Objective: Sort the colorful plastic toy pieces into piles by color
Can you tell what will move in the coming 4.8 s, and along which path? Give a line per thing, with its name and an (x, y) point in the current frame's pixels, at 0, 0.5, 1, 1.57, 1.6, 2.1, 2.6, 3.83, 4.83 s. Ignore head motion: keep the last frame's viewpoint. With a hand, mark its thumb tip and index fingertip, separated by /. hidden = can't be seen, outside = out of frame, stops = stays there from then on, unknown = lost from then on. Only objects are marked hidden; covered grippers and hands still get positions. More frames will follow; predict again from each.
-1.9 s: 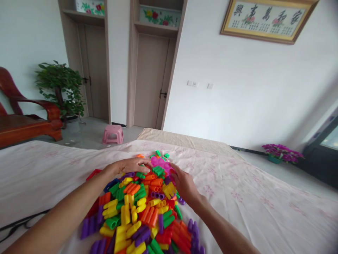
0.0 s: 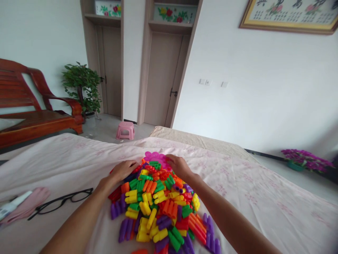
pink paw-shaped plastic scoop: (157, 159) (172, 172) (188, 185) (159, 164) (156, 163) (228, 222) (193, 232) (187, 174) (186, 161)
heap of colorful plastic toy pieces: (158, 203) (158, 202) (158, 206) (152, 218) (152, 219) (150, 208) (151, 211) (141, 203) (140, 208)
red square frame tile: (115, 194) (110, 186) hidden hidden hidden (107, 190) (107, 190) hidden hidden
left hand: (140, 163)/(139, 168) (131, 164)/(131, 165) (128, 178)/(131, 173) (121, 180)/(125, 165) (122, 184)/(125, 167) outside (166, 245)/(177, 229) (152, 165)/(151, 160) (144, 155)/(142, 163)

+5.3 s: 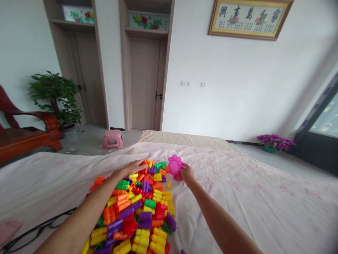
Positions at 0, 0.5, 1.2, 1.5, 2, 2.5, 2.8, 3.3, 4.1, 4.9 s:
pink paw-shaped plastic scoop: (176, 167) (156, 163) (163, 180) (166, 188) (174, 187) (152, 163) (197, 189) (199, 223) (163, 170) (176, 201)
heap of colorful plastic toy pieces: (135, 206) (132, 218) (135, 224) (140, 225) (149, 204) (141, 210) (140, 217) (144, 214) (139, 210) (127, 211)
left hand: (147, 166)/(147, 162) (146, 161)/(148, 168) outside/(100, 222) outside/(119, 215) (163, 215)/(152, 190) (125, 195)/(126, 173) outside/(143, 232) outside/(192, 247) (127, 194)/(135, 176) (174, 243)/(174, 234)
right hand: (181, 172)/(180, 167) (162, 173)/(159, 167) unknown

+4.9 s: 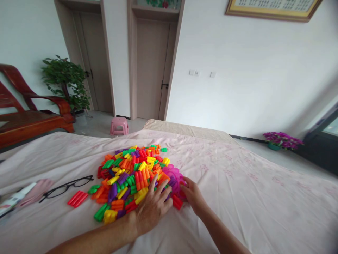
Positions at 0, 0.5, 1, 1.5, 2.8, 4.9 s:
pink paw-shaped plastic scoop: (173, 178) (159, 159) (182, 162) (164, 166) (162, 168) (180, 152)
heap of colorful plastic toy pieces: (133, 180) (126, 181) (131, 179) (131, 174) (123, 173) hidden
left hand: (169, 206)/(170, 201) (143, 165)/(148, 163) (123, 169)/(125, 158) (150, 195)/(156, 176) (158, 186)/(160, 178) unknown
right hand: (178, 185)/(176, 180) (164, 164)/(163, 157) (187, 166)/(187, 159) (166, 174)/(165, 168) (172, 173)/(169, 164) (184, 155)/(185, 151)

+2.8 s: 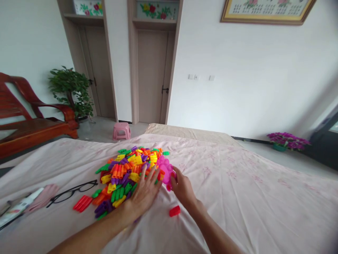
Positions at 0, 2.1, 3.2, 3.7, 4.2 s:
pink paw-shaped plastic scoop: (165, 171) (182, 155) (171, 152) (183, 159) (186, 158)
heap of colorful plastic toy pieces: (127, 176) hidden (147, 185) hidden hidden
right hand: (174, 176)/(171, 167) (186, 158)/(187, 154) (179, 158)/(178, 151) (188, 162)/(189, 159) (191, 161)/(192, 159)

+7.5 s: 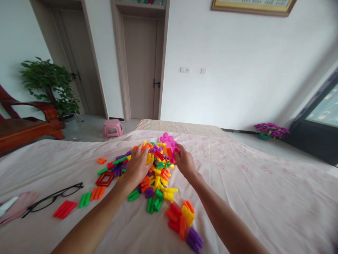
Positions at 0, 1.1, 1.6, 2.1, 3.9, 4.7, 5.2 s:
pink paw-shaped plastic scoop: (168, 145) (175, 158) (182, 161) (170, 158) hidden (171, 158) (182, 150)
left hand: (151, 163)/(152, 150) (146, 150)/(147, 145) (121, 154)/(121, 157) (146, 154)/(147, 156) (132, 229)/(141, 192) (149, 164)/(155, 155) (143, 173)/(145, 159)
right hand: (177, 153)/(176, 146) (179, 162)/(179, 157) (187, 165)/(185, 162) (171, 166)/(170, 164) unknown

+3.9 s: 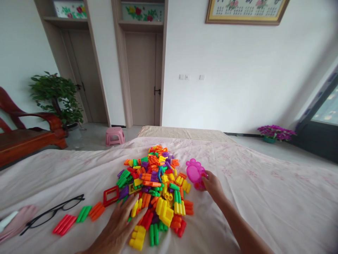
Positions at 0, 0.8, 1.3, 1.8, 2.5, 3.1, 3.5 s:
pink paw-shaped plastic scoop: hidden (174, 165) (185, 156) (177, 166) (165, 152) (190, 170) (174, 172)
heap of colorful plastic toy pieces: (154, 186) (155, 178) (155, 181) (156, 181) (154, 184) (150, 182) (147, 175)
left hand: (135, 247)/(144, 204) (152, 172)/(157, 163) (146, 183)/(147, 168) (142, 183)/(143, 165) (144, 167)/(148, 154) (180, 251)/(188, 242) (170, 192)/(170, 187)

